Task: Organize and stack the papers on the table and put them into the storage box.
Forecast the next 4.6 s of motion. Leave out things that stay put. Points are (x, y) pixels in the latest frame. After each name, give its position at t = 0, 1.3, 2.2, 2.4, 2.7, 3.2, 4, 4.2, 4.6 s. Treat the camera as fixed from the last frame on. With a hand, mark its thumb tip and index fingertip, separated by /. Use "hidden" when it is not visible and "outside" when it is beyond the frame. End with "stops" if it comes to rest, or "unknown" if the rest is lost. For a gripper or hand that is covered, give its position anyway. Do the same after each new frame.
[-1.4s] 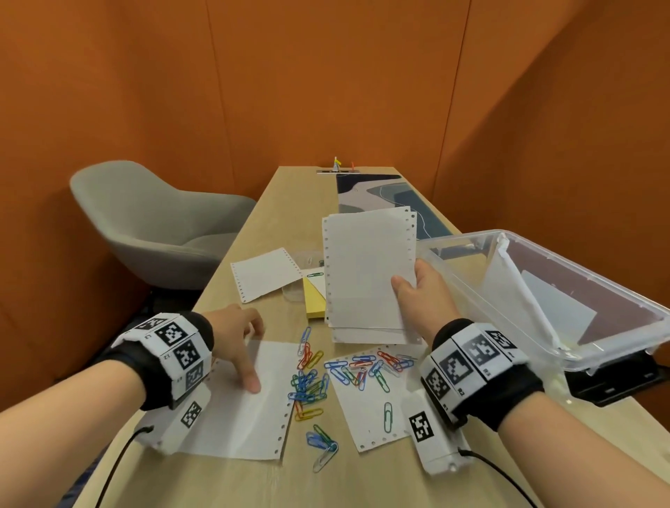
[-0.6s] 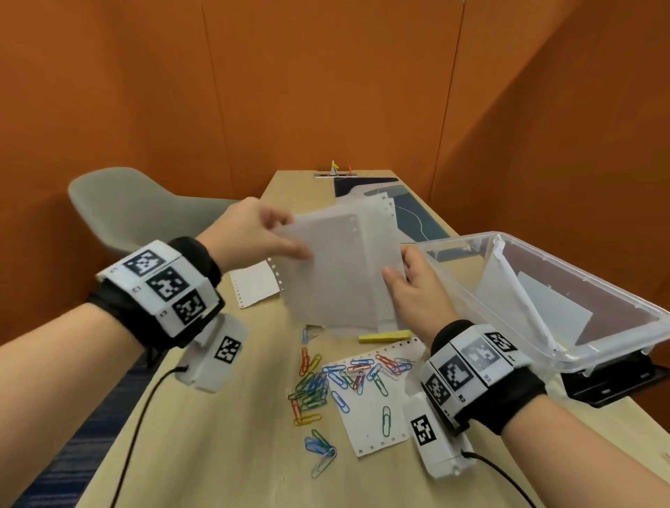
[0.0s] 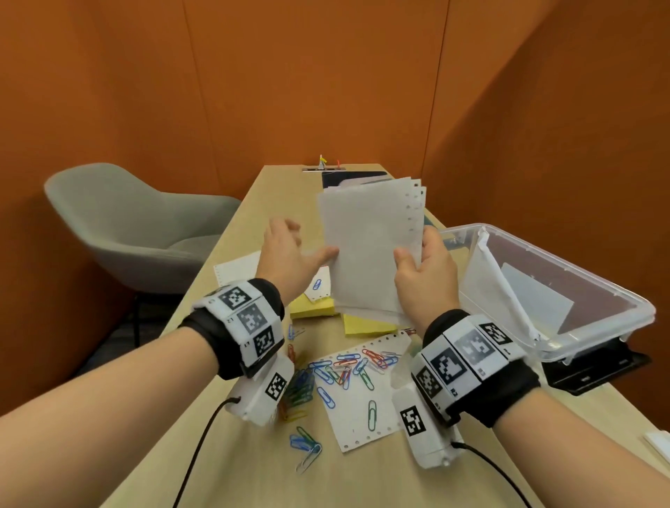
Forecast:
stack of white perforated papers: (373, 249) (376, 249) (375, 257) (380, 255) (389, 241) (381, 247) (371, 258) (359, 265) (357, 270)
white perforated paper sheet: (362, 394) (339, 391) (336, 391) (322, 370) (299, 341) (283, 312) (272, 207) (303, 241) hidden
white perforated paper sheet: (239, 269) (239, 269) (239, 269) (239, 269) (239, 269) (239, 269) (239, 269) (251, 271) (266, 273)
left hand: (338, 247)/(303, 228) (337, 378)/(327, 354) (330, 364)/(320, 343) (318, 339)/(303, 322) (310, 313)/(285, 296) (292, 309)/(273, 279) (245, 193)/(257, 197) (286, 232)/(295, 230) (282, 255)/(270, 244)
right hand: (398, 245)/(398, 228) (406, 246)/(404, 229) (404, 255)/(410, 231) (408, 253)/(409, 233) (416, 245)/(416, 221) (411, 251)/(412, 226) (402, 258)/(409, 227) (375, 255)/(377, 202) (369, 261)/(373, 230)

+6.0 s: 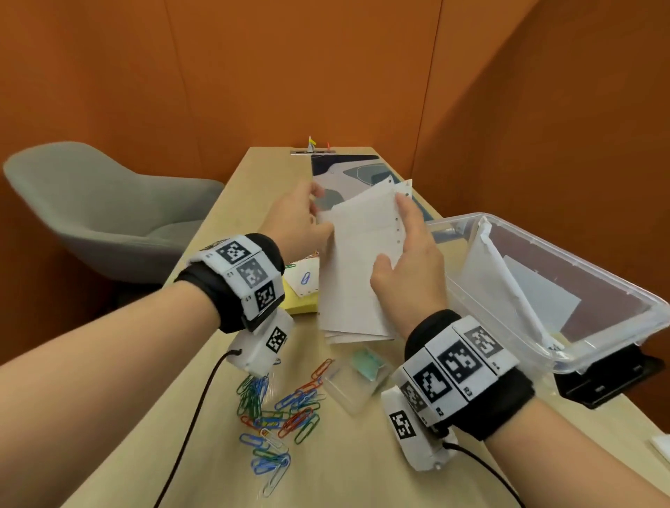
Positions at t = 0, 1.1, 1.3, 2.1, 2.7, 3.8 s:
stack of white perforated papers: (363, 264) (380, 250) (382, 247) (348, 245) (301, 288) (307, 298)
white perforated paper sheet: (304, 277) (309, 239) (289, 215) (346, 235) hidden hidden
left hand: (327, 218)/(325, 197) (299, 198)/(301, 204) (288, 147)/(297, 156) (345, 195)/(297, 170) (299, 261)/(289, 234) (309, 247)/(317, 229)
right hand: (382, 254)/(393, 189) (394, 245)/(398, 183) (396, 246)/(397, 182) (377, 237)/(415, 173) (335, 285)/(331, 242) (342, 263)/(332, 236)

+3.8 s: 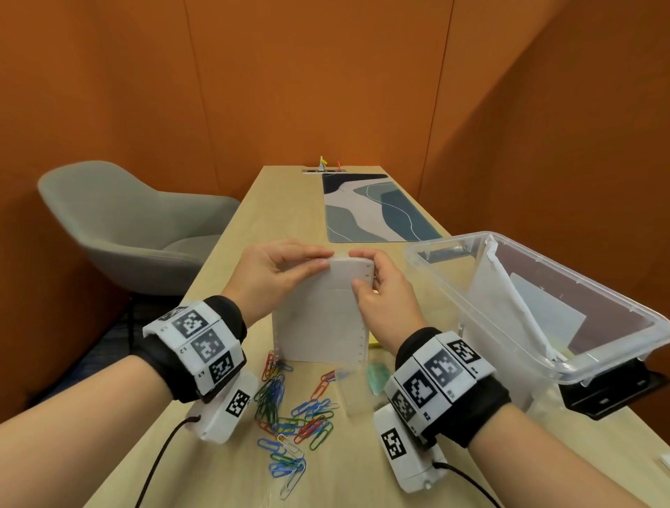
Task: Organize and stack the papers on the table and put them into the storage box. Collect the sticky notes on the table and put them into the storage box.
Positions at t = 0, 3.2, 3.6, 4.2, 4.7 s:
stack of white perforated papers: (321, 310) (446, 299) stops
thick yellow sticky note pad: (319, 305) (319, 305) (319, 305) (314, 296) (308, 293)

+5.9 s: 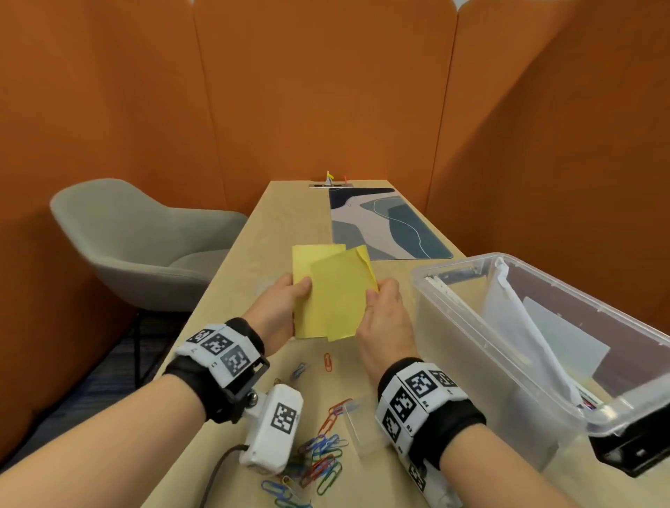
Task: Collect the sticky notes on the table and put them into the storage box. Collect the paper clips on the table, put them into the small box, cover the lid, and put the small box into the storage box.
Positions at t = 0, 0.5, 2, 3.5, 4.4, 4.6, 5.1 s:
thick yellow sticky note pad: (312, 285) (338, 284) hidden (453, 278) stops
yellow sticky note pad: (343, 292) (335, 302) hidden (466, 300) stops
small clear plastic box: (364, 427) (364, 427) (364, 427) (364, 427) (368, 352) (365, 332) (364, 343)
pile of colored paper clips: (312, 461) (312, 461) (312, 461) hidden (310, 412) stops
left hand: (308, 278)/(317, 274) (334, 270)/(342, 270) unknown
right hand: (370, 284)/(368, 289) (357, 292)/(374, 288) unknown

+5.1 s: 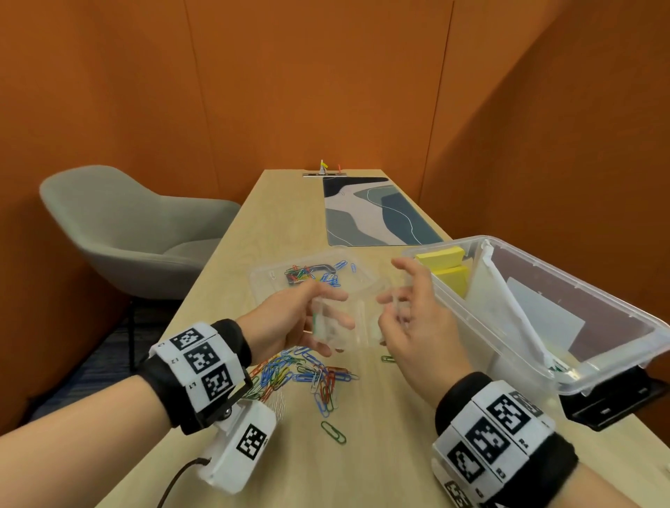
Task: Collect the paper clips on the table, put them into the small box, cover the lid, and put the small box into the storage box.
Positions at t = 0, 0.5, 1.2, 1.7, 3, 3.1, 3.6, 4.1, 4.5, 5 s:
small clear plastic box: (354, 319) (416, 260) (387, 318) (370, 323) (370, 324) (371, 323) (364, 312) (366, 314) (364, 315) (361, 317)
clear storage box lid with handle: (314, 278) (314, 278) (314, 278) (312, 281) (275, 250) (275, 241) (276, 235) (266, 242) (280, 286) (281, 284)
pile of colored paper clips: (296, 375) (296, 375) (314, 375) (294, 382) (294, 382) (294, 382) (294, 382) (294, 382) (294, 382) (306, 382)
left hand: (336, 286)/(352, 295) (398, 338)/(413, 335) (313, 333)/(320, 328) (270, 290)/(259, 307) (193, 206)/(211, 199) (189, 199)/(209, 190) (187, 217)/(205, 207) (194, 246)/(194, 241) (224, 276)/(209, 284) (326, 390)/(338, 355)
right hand: (384, 303)/(380, 259) (408, 265)/(431, 216) (398, 313)/(379, 275) (393, 325)/(370, 299) (395, 322)/(381, 285) (392, 319)/(383, 281) (366, 310)/(381, 276) (377, 315)/(381, 269) (384, 320)/(364, 265) (383, 323)/(356, 286)

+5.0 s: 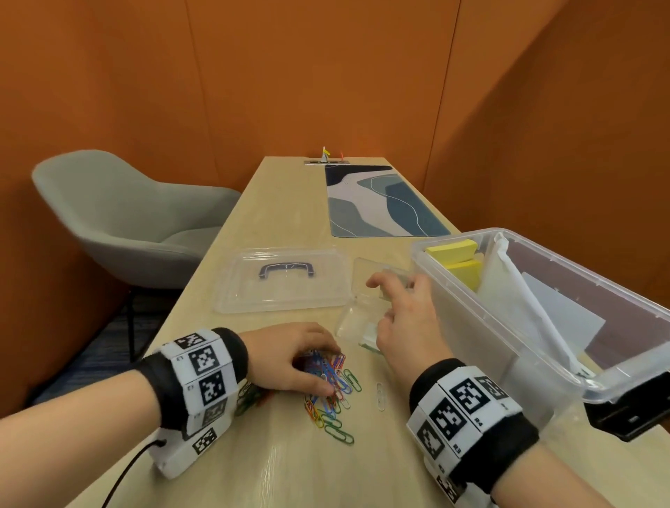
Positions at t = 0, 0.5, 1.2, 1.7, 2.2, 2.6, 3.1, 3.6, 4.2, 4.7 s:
small clear plastic box: (368, 312) (377, 304) (376, 300) (363, 296) (364, 293) (359, 296) (357, 295) (357, 298) (354, 294) (358, 290)
pile of colored paper clips: (311, 380) (291, 366) (311, 390) (296, 381) (294, 385) (294, 385) (294, 385) (294, 385) (280, 386) (301, 381)
handful of mostly blue paper clips: hidden hidden hidden hidden (292, 329) (341, 259) (342, 298) (350, 302) (345, 296) (350, 291)
left hand: (332, 388)/(343, 351) (368, 447)/(405, 404) (333, 409)/(341, 413) (312, 396)/(337, 362) (305, 343)/(315, 335) (355, 252)/(365, 240) (347, 280)/(363, 277) (349, 279)/(349, 287) (216, 437)/(232, 373) (235, 423)/(241, 381)
right hand: (392, 319)/(364, 280) (376, 298)/(395, 252) (349, 316)/(399, 252) (337, 324)/(382, 249) (336, 323)/(387, 253) (328, 321)/(378, 256) (328, 307)/(387, 248) (327, 305)/(380, 253) (329, 302)/(384, 255) (335, 298)/(391, 249)

